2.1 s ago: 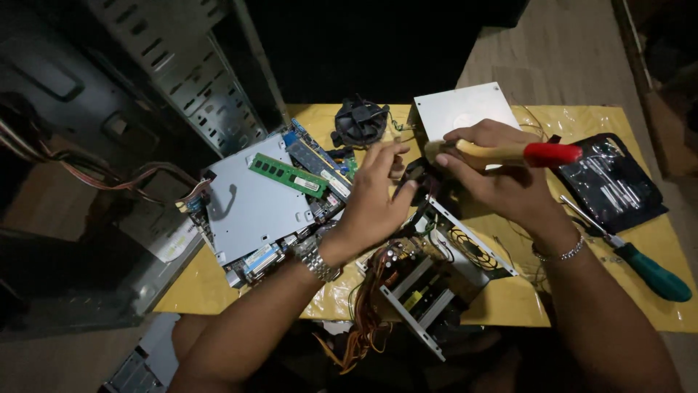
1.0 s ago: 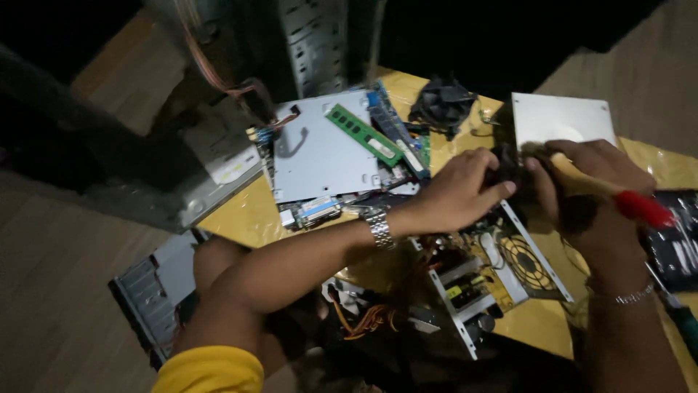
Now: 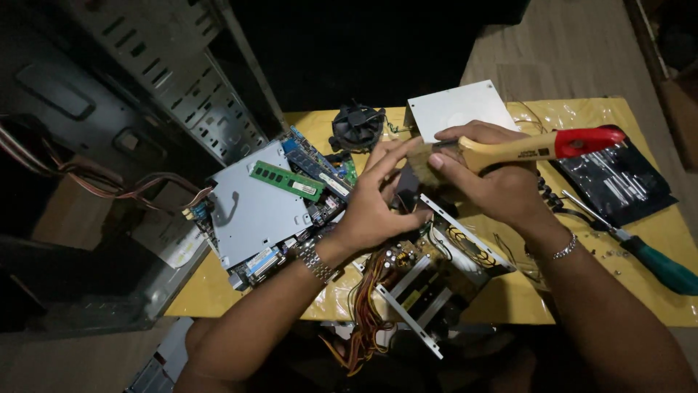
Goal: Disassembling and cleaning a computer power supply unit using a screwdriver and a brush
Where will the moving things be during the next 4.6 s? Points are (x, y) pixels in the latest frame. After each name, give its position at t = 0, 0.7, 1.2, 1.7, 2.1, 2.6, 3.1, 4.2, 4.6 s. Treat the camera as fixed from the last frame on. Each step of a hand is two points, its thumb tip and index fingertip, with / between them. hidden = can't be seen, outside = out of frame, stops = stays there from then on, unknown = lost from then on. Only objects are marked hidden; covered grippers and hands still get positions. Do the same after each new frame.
wooden paintbrush with red tip: (513, 151) (506, 148) (503, 172) (497, 196) (505, 190) (512, 174) (508, 193) (521, 193) (531, 246)
black fan with red blades: (407, 188) (406, 192) (399, 190) (402, 184) (398, 183) (401, 182) (403, 183) (404, 187) (419, 202)
left hand: (435, 215)/(420, 140) (412, 225)/(421, 161) (404, 221)/(408, 156) (419, 213)/(407, 152) (422, 207)/(407, 147) (422, 211)/(410, 141) (423, 212)/(416, 136) (398, 238)/(420, 132) (432, 236)/(443, 149)
right hand: (432, 164)/(436, 144) (430, 162)/(434, 144) (429, 182)/(428, 166) (425, 199)/(419, 191) (428, 210)/(422, 203) (429, 188)/(432, 171) (426, 199)/(426, 189) (439, 190)/(445, 174) (431, 215)/(440, 202)

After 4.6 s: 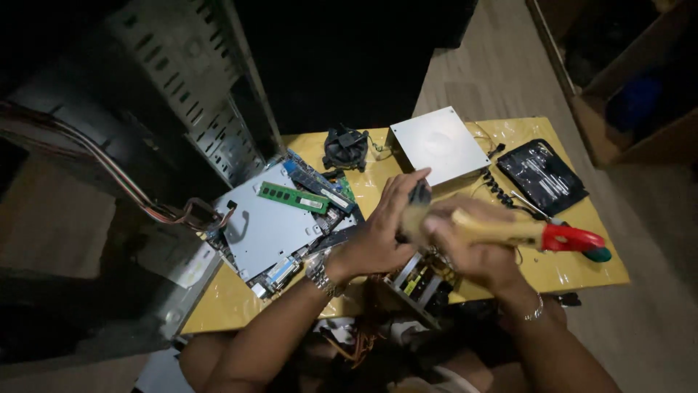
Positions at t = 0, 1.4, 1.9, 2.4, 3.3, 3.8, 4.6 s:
wooden paintbrush with red tip: (497, 231) (509, 235) (478, 251) (473, 252) (470, 250) (470, 253) (482, 252)
black fan with red blades: (414, 207) (413, 220) (411, 210) (407, 203) (396, 210) (405, 236) (413, 250)
left hand: (426, 233)/(430, 167) (423, 224)/(439, 173) (432, 226)/(438, 182) (421, 236)/(416, 164) (400, 211)/(407, 175) (427, 280)/(406, 198) (433, 279)/(418, 216)
right hand: (424, 216)/(429, 206) (442, 215)/(443, 209) (415, 240)/(422, 227) (417, 230)/(419, 230) (407, 242)/(414, 230) (424, 249)/(425, 251) (427, 278)/(431, 272)

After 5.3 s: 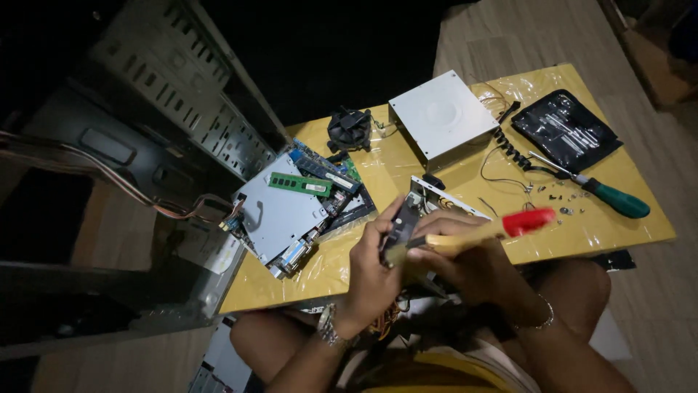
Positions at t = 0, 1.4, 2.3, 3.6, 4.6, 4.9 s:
wooden paintbrush with red tip: (467, 238) (473, 200) (450, 223) (443, 226) (507, 194) (555, 234)
black fan with red blades: (400, 229) (384, 229) (368, 219) (388, 220) (378, 217) (369, 217)
left hand: (416, 243)/(401, 228) (403, 239)/(384, 231) (349, 201)/(353, 188) (353, 199)/(395, 182) (341, 198)/(372, 181) (342, 202)/(362, 185)
right hand: (410, 258)/(419, 256) (419, 213)/(421, 204) (407, 234)/(423, 241) (392, 255)/(387, 243) (447, 211)/(448, 210) (499, 233)/(497, 237)

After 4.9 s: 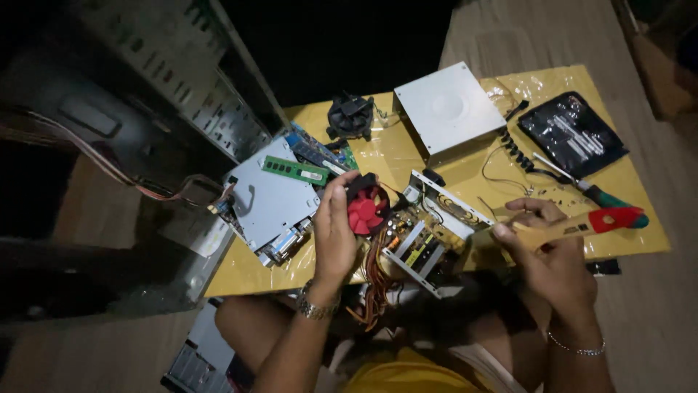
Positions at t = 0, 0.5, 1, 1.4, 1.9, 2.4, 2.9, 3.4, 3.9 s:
wooden paintbrush with red tip: (551, 233) (521, 256) (498, 210) (487, 205) stops
black fan with red blades: (365, 207) (384, 212) (383, 209) (381, 209) (381, 209) (400, 188) (438, 143) (450, 139) (450, 139)
open power supply unit with wires: (431, 238) (431, 238) (431, 238) (434, 250) (421, 257) (424, 257) (431, 242) (436, 237) (438, 237)
green-handled screwdriver: (592, 191) (592, 191) (592, 191) (592, 191) (592, 191) (592, 191) (592, 191) (610, 190) (635, 182)
left hand: (338, 190)/(359, 174) (371, 183)/(382, 180) (403, 203)/(394, 189) (450, 299)/(437, 299) (423, 312)/(405, 319) (418, 311)/(428, 299) (426, 290)/(409, 291) (431, 292)/(432, 286) (440, 297)/(428, 292)
right hand: (497, 229)/(494, 233) (487, 264)/(506, 248) (493, 235)/(515, 199) (489, 226)/(503, 205) (471, 216)/(473, 201) (416, 183)/(412, 166) (471, 146)/(479, 140) (617, 221)/(636, 200) (649, 212)/(668, 190)

